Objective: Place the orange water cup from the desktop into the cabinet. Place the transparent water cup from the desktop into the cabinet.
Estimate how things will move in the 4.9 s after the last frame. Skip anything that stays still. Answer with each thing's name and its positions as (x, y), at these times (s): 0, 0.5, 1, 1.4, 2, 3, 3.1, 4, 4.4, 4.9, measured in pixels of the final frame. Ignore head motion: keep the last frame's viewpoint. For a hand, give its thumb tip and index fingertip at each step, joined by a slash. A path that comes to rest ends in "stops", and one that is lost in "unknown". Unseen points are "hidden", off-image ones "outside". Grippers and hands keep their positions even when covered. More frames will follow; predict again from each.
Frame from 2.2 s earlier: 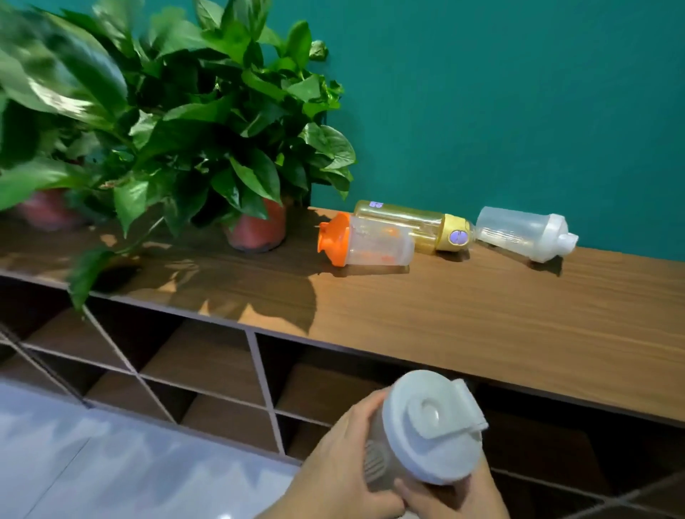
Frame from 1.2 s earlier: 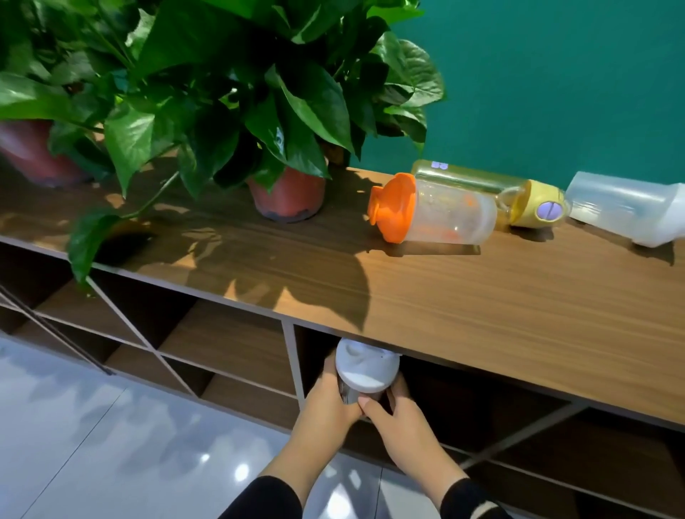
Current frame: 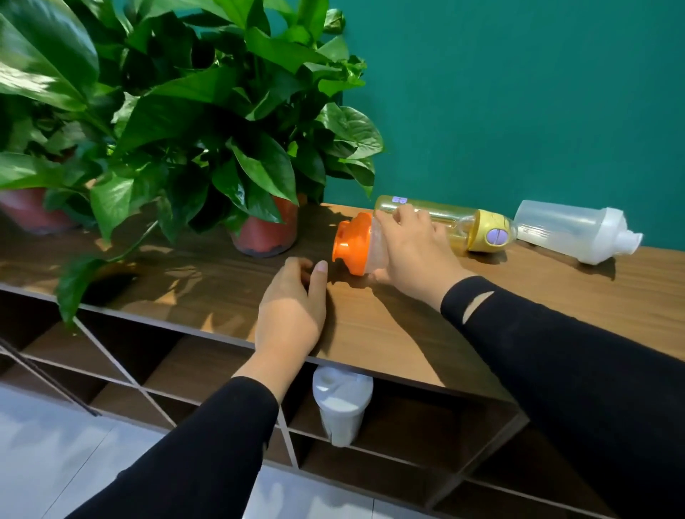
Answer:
orange-lidded shaker cup: (377, 245) (442, 335) (433, 475) (418, 426) stops
transparent cup with pale lid: (576, 232) (576, 232) (576, 232) (576, 232) (576, 232) (576, 232) (571, 230) outside outside (555, 458)
left hand: (319, 262)/(310, 264) (434, 407)/(403, 310) outside/(414, 438) (433, 439)/(400, 400) (409, 430)/(393, 422) (518, 312)/(502, 287) (519, 311)/(503, 284) outside outside/(641, 488) (573, 481)/(576, 504)
right hand: (369, 273)/(381, 214) (420, 417)/(468, 295) outside/(468, 460) (406, 455)/(430, 433) (423, 469)/(426, 447) (596, 244)/(664, 223) (591, 235)/(650, 213) outside outside (547, 459)/(582, 471)

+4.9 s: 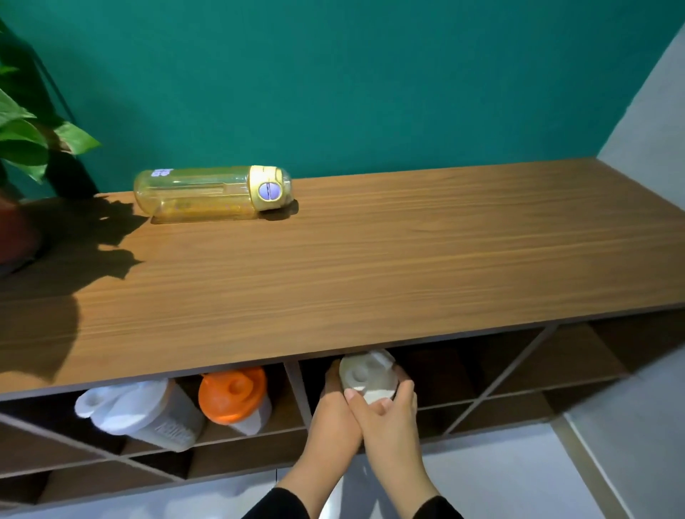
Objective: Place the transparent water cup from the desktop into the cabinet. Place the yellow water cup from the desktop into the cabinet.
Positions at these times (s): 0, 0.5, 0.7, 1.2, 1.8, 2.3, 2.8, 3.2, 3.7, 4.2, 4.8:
yellow water bottle: (212, 193) (212, 193) (212, 193) (215, 189) (295, 152) (527, 416) (469, 372) (454, 356) stops
left hand: (374, 397)/(369, 417) (373, 414)/(348, 398) (352, 447)/(370, 449) (241, 210)/(214, 148) (302, 195)/(270, 132) (541, 497)/(507, 376) (463, 406)/(453, 384) (459, 377)/(440, 352) (457, 392)/(434, 346) (448, 395)/(424, 343) (415, 430)/(413, 401)
right hand: (348, 387)/(383, 384) (361, 398)/(396, 366) (376, 390)/(370, 370) (328, 268)/(339, 236) (348, 248)/(364, 217) (469, 469)/(520, 399) (441, 397)/(475, 370) (442, 382)/(461, 369) (462, 385)/(465, 365) (464, 384)/(469, 358) (447, 404)/(437, 406)

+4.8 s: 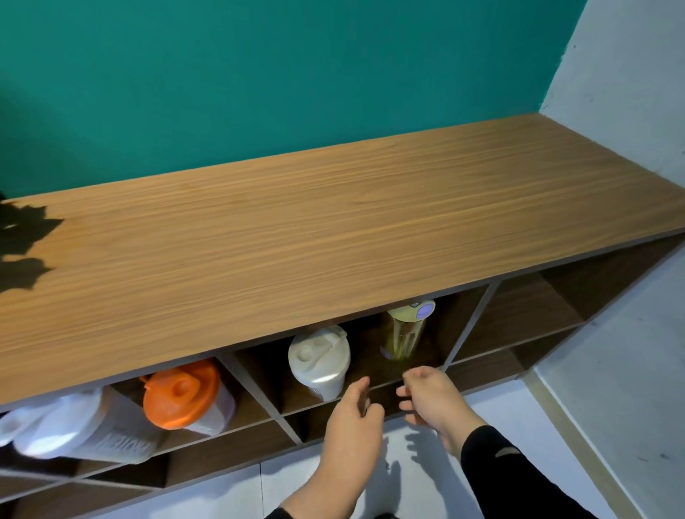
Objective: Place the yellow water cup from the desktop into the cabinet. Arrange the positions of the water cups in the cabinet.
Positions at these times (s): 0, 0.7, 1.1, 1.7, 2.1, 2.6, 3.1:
white shaker cup: (88, 427) (88, 427) (88, 427) (88, 427) (88, 427) (88, 427) (101, 421)
orange-lidded shaker cup: (189, 399) (189, 399) (189, 399) (189, 399) (193, 394) (201, 390) (201, 390)
left hand: (375, 405)/(373, 376) (314, 398)/(301, 372) (314, 391)/(313, 390) (174, 464)/(163, 445) (183, 442)/(180, 409) (155, 467)/(164, 449) (98, 459)/(86, 424)
right hand: (408, 375)/(399, 379) (347, 379)/(340, 374) (350, 381)/(345, 378) (204, 457)/(216, 410) (198, 430)/(221, 381) (193, 460)/(206, 432) (121, 461)/(129, 406)

